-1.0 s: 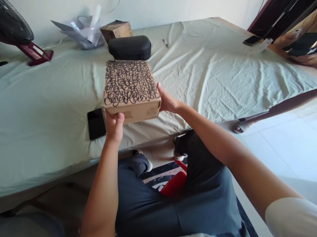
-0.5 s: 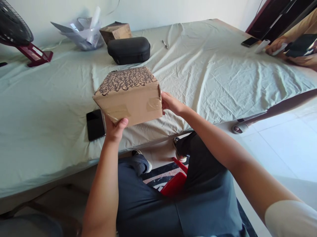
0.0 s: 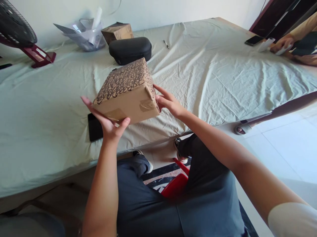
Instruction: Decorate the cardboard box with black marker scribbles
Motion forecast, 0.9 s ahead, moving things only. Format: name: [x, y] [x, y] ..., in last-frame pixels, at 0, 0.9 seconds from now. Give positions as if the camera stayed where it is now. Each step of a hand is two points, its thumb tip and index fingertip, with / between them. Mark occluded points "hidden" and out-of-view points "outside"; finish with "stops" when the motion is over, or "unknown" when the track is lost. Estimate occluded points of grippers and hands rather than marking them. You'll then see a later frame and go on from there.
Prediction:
cardboard box with black scribbles: [127, 93] [134, 76]
left hand: [131, 120]/[106, 96] [137, 119]/[125, 109]
right hand: [153, 95]/[149, 87] [157, 104]/[156, 73]

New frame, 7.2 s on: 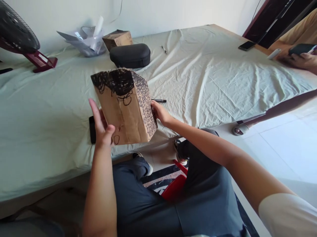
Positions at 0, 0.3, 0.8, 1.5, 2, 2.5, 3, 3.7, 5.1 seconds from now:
cardboard box with black scribbles: [125, 107] [125, 108] [116, 101] [118, 100] [118, 100] [118, 100] [119, 100] [119, 100] [122, 99]
left hand: [113, 126]/[95, 96] [99, 120]/[120, 113] [108, 116]/[110, 104] [109, 115]/[110, 102] [108, 115]/[111, 102] [109, 114]/[111, 101] [109, 114]/[112, 102] [109, 114]/[112, 102] [103, 120]/[110, 106]
right hand: [148, 102]/[147, 107] [147, 110]/[142, 108] [150, 102]/[149, 96] [151, 107]/[148, 104] [151, 107]/[148, 105] [151, 108]/[148, 106] [150, 110]/[147, 108] [150, 112]/[147, 109] [145, 105]/[139, 100]

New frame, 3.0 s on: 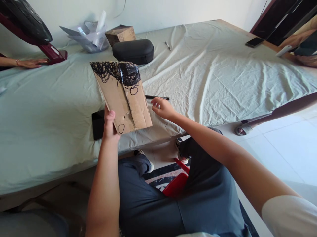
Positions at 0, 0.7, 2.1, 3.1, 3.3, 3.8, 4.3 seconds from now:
cardboard box with black scribbles: [122, 96] [122, 97] [125, 96] [115, 95] [114, 95] [117, 93] [121, 94]
black marker pen: [158, 97] [158, 97] [158, 97] [156, 98] [157, 96] [160, 99] [171, 72]
left hand: [112, 110]/[115, 99] [113, 111]/[116, 99] [106, 116]/[113, 103] [117, 126]/[102, 107] [116, 121]/[102, 106] [117, 122]/[103, 105] [120, 124]/[106, 102]
right hand: [153, 108]/[150, 105] [152, 109]/[149, 107] [148, 102]/[142, 97] [160, 99]/[156, 98] [160, 97]/[155, 97] [162, 100]/[155, 100] [173, 79]/[163, 77]

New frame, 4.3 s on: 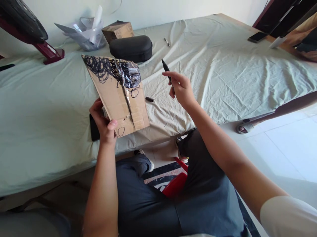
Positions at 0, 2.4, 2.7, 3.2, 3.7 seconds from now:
black marker pen: [167, 71] [161, 72] [156, 89] [161, 104] [161, 104]
right hand: [171, 78]/[161, 75] [160, 73]/[154, 69] [156, 93]/[155, 87] [164, 107]/[157, 103] [163, 107]/[158, 105]

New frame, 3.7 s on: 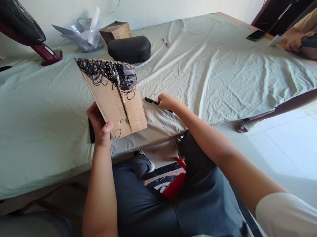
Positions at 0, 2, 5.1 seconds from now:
cardboard box with black scribbles: [113, 96] [118, 97] [119, 136]
black marker pen: [160, 105] hidden [150, 103]
black marker cap: [148, 100] hidden [140, 100]
left hand: [113, 125]/[99, 105] [88, 108]/[105, 101] unknown

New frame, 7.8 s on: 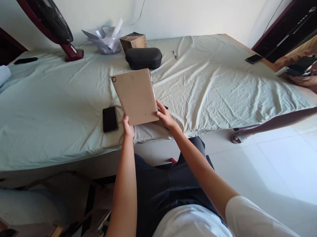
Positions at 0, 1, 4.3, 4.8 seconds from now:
cardboard box with black scribbles: [136, 97] [142, 101] hidden [143, 99]
right hand: [156, 111]/[153, 100] [165, 106]/[158, 96] unknown

